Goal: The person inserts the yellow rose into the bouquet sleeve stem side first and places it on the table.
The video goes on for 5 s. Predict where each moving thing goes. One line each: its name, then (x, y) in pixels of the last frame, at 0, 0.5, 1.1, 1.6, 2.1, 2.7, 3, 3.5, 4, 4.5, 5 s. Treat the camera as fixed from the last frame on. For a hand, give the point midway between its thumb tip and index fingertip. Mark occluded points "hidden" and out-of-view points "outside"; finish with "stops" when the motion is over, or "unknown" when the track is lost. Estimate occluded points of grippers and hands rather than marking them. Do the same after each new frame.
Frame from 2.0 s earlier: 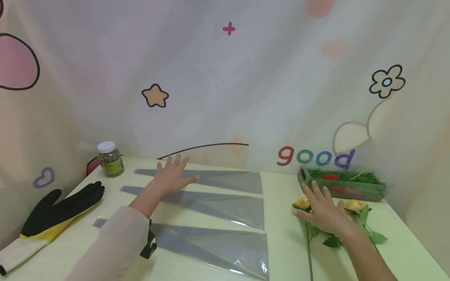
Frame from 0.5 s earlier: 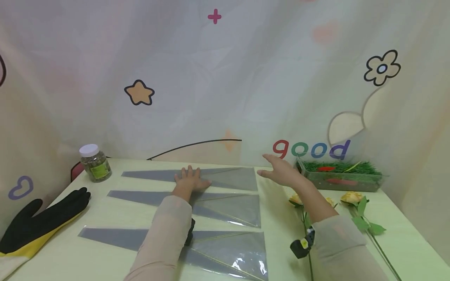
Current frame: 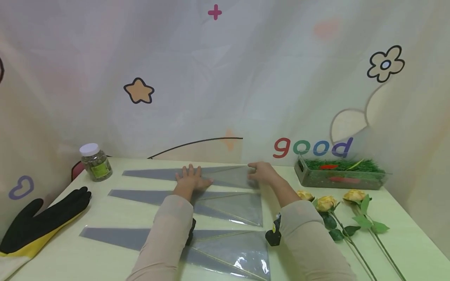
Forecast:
clear and grey bouquet sleeve: (213, 176) (214, 175) (213, 176) (213, 174) (214, 174) (214, 171) (215, 170) (215, 170) (186, 173) stops
right hand: (249, 169) (248, 176) (250, 174) (254, 166) (253, 169) (253, 164) (253, 161) (254, 161) (249, 160) (244, 161) (244, 161)

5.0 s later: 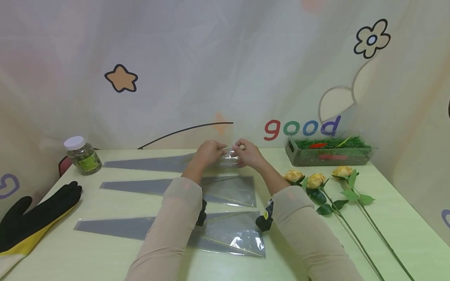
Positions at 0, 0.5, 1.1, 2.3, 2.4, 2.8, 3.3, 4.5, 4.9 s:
yellow rose with stem: (295, 177) (295, 177) (295, 177) (297, 204) (295, 200) (292, 171) (288, 153) (284, 138) (272, 139)
right hand: (236, 147) (258, 143) (295, 187) (294, 202) (292, 197) (288, 171) (286, 149) (292, 135) (281, 136)

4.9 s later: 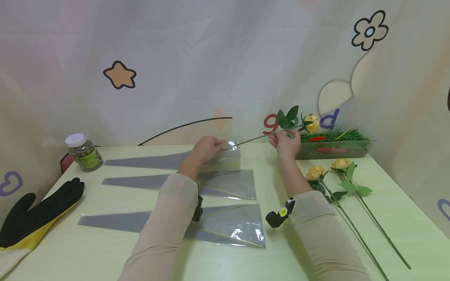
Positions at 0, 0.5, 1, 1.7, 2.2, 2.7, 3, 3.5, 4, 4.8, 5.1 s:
yellow rose with stem: (271, 134) (263, 136) (254, 136) (250, 137) (249, 137) (250, 139) (253, 138) (251, 138) (248, 138) stops
left hand: (229, 144) (230, 143) (233, 143) (234, 140) (235, 140) (238, 140) stops
right hand: (280, 131) (272, 132) (263, 134) (252, 138) (255, 134) (261, 133) (266, 132) (260, 134) stops

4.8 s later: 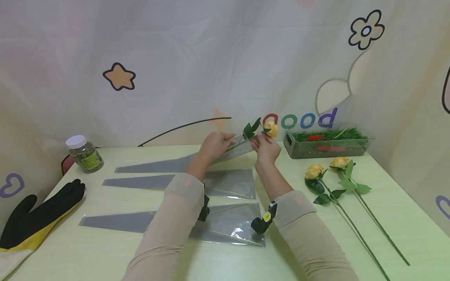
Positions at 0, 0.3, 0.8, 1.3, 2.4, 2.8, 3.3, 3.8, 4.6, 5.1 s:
yellow rose with stem: (247, 139) (246, 139) (246, 139) (245, 138) (240, 135) (239, 135) (238, 136) (239, 136) (235, 141) (232, 145)
right hand: (258, 134) (258, 133) (267, 131) (266, 129) (260, 130) (258, 129) (255, 131) (254, 134) (248, 137) (244, 137)

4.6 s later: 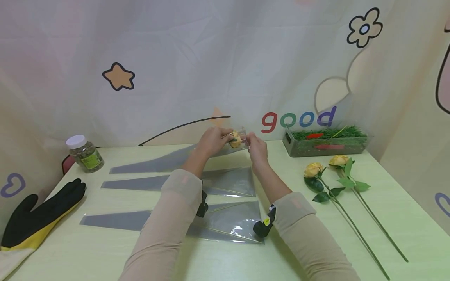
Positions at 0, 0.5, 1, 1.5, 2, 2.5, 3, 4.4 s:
clear and grey bouquet sleeve: (179, 159) (180, 158) (181, 156) (181, 157) (181, 157) (170, 159) (172, 158) (189, 152)
yellow rose with stem: (234, 140) (231, 144) hidden hidden hidden (211, 144) (212, 145) (208, 147)
left hand: (236, 134) (237, 134) (238, 135) (239, 135) (238, 133) (215, 140) (209, 146) (194, 173)
right hand: (247, 136) (243, 136) (242, 136) (245, 135) (247, 134) (247, 130) (250, 133) (252, 166)

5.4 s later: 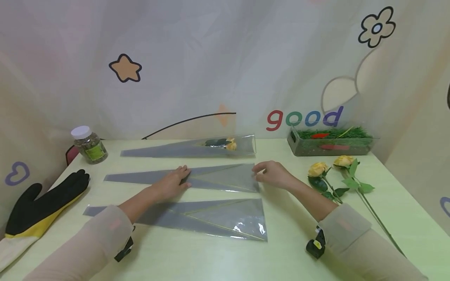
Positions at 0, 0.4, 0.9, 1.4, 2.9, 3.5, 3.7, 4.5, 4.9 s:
clear and grey bouquet sleeve: (194, 177) (193, 176) (193, 175) (193, 172) (201, 171) (193, 173) stops
right hand: (254, 172) (251, 178) (250, 177) (251, 169) (256, 166) (256, 165) (256, 165) (256, 164) (264, 155)

